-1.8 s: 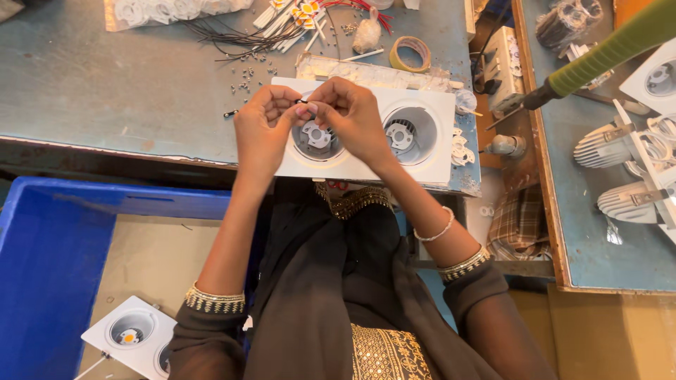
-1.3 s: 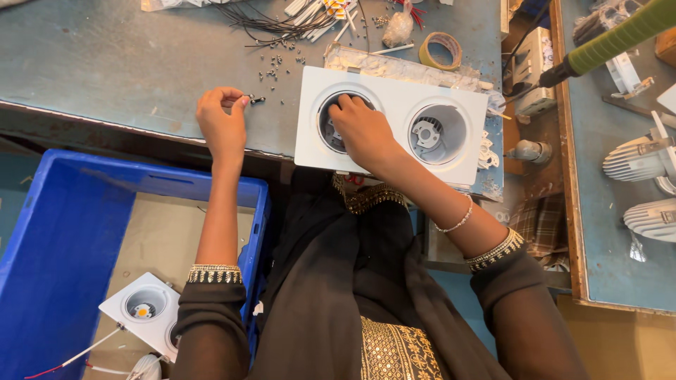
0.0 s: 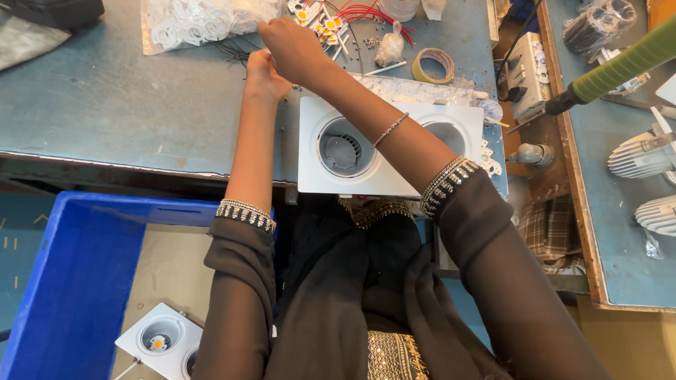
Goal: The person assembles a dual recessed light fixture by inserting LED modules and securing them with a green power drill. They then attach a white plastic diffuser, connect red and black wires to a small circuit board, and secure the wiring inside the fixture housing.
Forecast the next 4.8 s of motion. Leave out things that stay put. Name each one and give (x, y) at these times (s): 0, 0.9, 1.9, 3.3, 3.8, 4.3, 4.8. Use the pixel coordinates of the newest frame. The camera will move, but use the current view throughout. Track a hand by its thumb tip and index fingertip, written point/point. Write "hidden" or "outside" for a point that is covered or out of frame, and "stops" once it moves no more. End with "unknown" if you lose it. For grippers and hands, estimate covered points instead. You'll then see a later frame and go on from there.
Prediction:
white plastic LED holder: hidden (415, 153) (415, 153) (518, 152) (482, 160) (482, 154) (464, 152)
left hand: (275, 46)/(281, 39) (352, 70)/(357, 65) (331, 116)/(347, 108) (277, 78)/(279, 74) (274, 78)/(282, 76) (316, 32)/(309, 28) (322, 27)/(314, 27)
right hand: (277, 54)/(269, 35) (418, 170)/(429, 153) (418, 173)/(430, 150) (517, 149)/(517, 146) (476, 155)/(478, 149) (485, 152)/(490, 140) (484, 150)/(491, 139)

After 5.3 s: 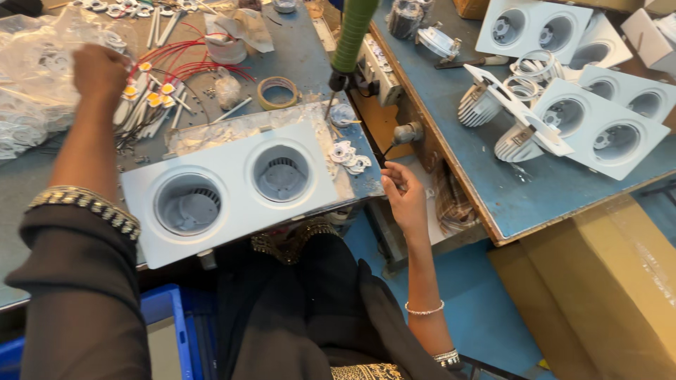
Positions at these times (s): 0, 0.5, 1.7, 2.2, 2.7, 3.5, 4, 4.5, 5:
LED chip with red and black wires: hidden hidden (270, 307) (272, 304) (260, 314) (276, 310) (280, 309) (281, 307) (300, 293)
thin paste applicator stick: (350, 121) (350, 121) (334, 123) hidden hidden (344, 123) (344, 130) (349, 137) (348, 135)
left hand: (122, 60)/(125, 57) (167, 211)/(174, 199) (261, 312)/(266, 311) (262, 308)/(266, 308) (251, 319)/(254, 318) (264, 314)/(271, 316) (269, 311)/(274, 315) (269, 315)/(276, 312) (288, 300)/(295, 298)
right hand: (384, 177)/(386, 164) (440, 208)/(438, 194) (342, 122)/(341, 118) (357, 125)/(352, 124) (348, 120)/(346, 118) (352, 123)/(350, 122) (353, 128)/(352, 128) (359, 132)/(357, 131) (357, 134)/(353, 137)

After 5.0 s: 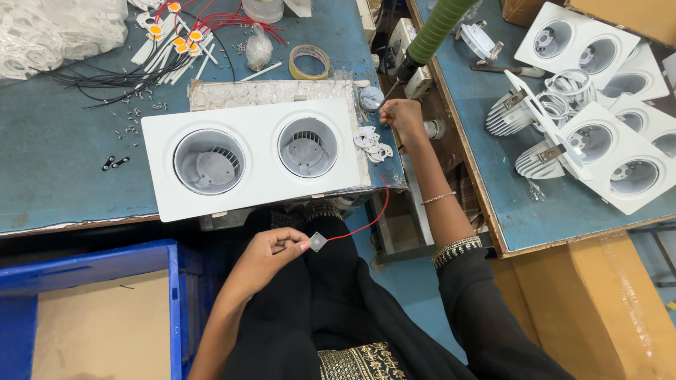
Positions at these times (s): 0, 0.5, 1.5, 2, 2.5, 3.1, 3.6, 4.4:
LED chip with red and black wires: (317, 242) (370, 217) (408, 180) (402, 183) (400, 187) stops
thin paste applicator stick: (379, 106) (395, 98) (416, 192) (408, 196) (416, 194) (410, 198) (411, 192) (407, 202)
left hand: (306, 246)/(310, 246) (360, 216)/(363, 222) (395, 187)/(401, 189) (395, 188)/(397, 191) (390, 191)/(392, 195) (388, 190)/(391, 193) (389, 190)/(391, 194) (383, 187)/(387, 191)
right hand: (387, 107)/(383, 110) (409, 105)/(403, 104) (420, 201)/(422, 197) (408, 207)/(412, 205) (421, 208)/(424, 203) (418, 210)/(419, 202) (419, 205)/(422, 199) (411, 216)/(413, 210)

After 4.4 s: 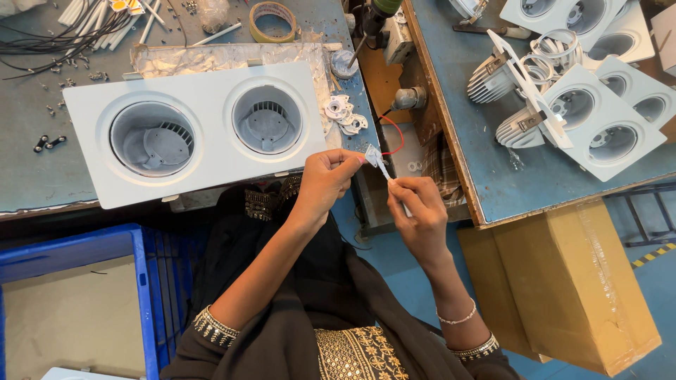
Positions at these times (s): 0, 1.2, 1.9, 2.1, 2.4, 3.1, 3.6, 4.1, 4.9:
LED chip with red and black wires: (373, 155) (358, 164) (358, 165) (357, 166) (359, 163) (361, 162) (362, 157) (355, 155) (336, 165)
thin paste applicator stick: (386, 174) (348, 60) (340, 57) (349, 55) (388, 89) (368, 178) (369, 178) (386, 132) hidden
left hand: (359, 158)/(365, 164) (348, 168)/(352, 172) (347, 169)/(351, 173) (346, 169)/(349, 173) (348, 166)/(354, 170) (347, 168)/(354, 170) (346, 166)/(354, 169) (338, 163)/(346, 168) (315, 168)/(326, 173)
right hand: (390, 190)/(392, 182) (358, 57)/(354, 59) (351, 55)/(347, 56) (361, 58)/(357, 58) (402, 102)/(397, 96) (375, 194)/(377, 186) (379, 198)/(382, 191) (409, 142)/(405, 137) (381, 66)/(375, 70)

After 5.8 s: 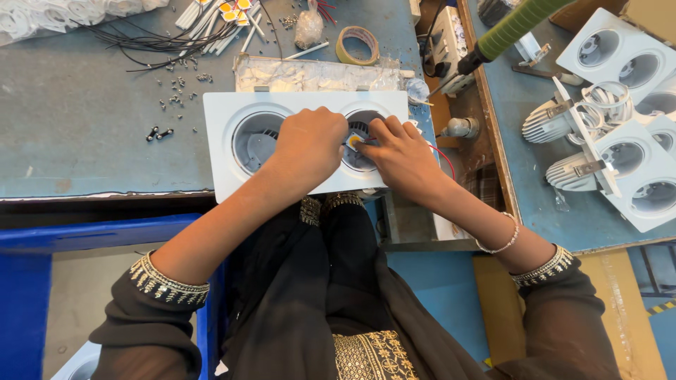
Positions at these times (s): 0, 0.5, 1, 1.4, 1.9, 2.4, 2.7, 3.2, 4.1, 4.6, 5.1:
LED chip with red and black wires: (355, 140) (349, 129) stops
white plastic LED holder: hidden hidden hidden hidden hidden hidden hidden hidden (234, 50) (158, 25) (352, 152)
left hand: (338, 147)/(332, 139) outside outside outside outside unknown
right hand: (378, 156)/(358, 143) (376, 145)/(350, 132) (460, 152)/(457, 140) (466, 174)/(462, 165) (463, 178)/(460, 167) (465, 186)/(464, 175) (468, 197)/(468, 185) (467, 199)/(467, 188) (470, 207)/(472, 196) (477, 188)/(483, 172) (347, 174)/(361, 125)

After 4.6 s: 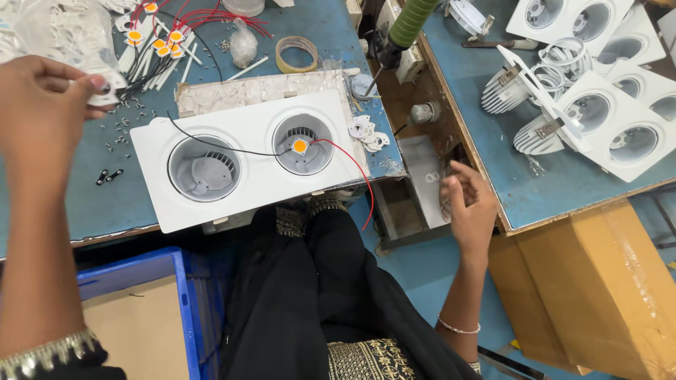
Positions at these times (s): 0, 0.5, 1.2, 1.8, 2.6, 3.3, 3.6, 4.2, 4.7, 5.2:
LED chip with red and black wires: (300, 146) (300, 146) (300, 146) (308, 152) (315, 147) (315, 142) stops
white plastic LED holder: (105, 89) (307, 170) (320, 161) (309, 158) (318, 154) stops
left hand: (103, 84)/(97, 85) (294, 170)/(297, 167) (304, 166)/(314, 161) (284, 143)/(280, 121) (300, 141)/(298, 147) (299, 142)/(298, 145) (297, 142)/(296, 145) (297, 142)/(295, 147) (295, 142)/(294, 143) (293, 139)/(290, 143)
right hand: (447, 179)/(450, 162) (306, 193)/(306, 146) (336, 179)/(327, 162) (317, 167)/(299, 146) (361, 144)/(360, 146) (343, 148)/(343, 143) (341, 150)/(340, 138) (337, 152)/(337, 139) stops

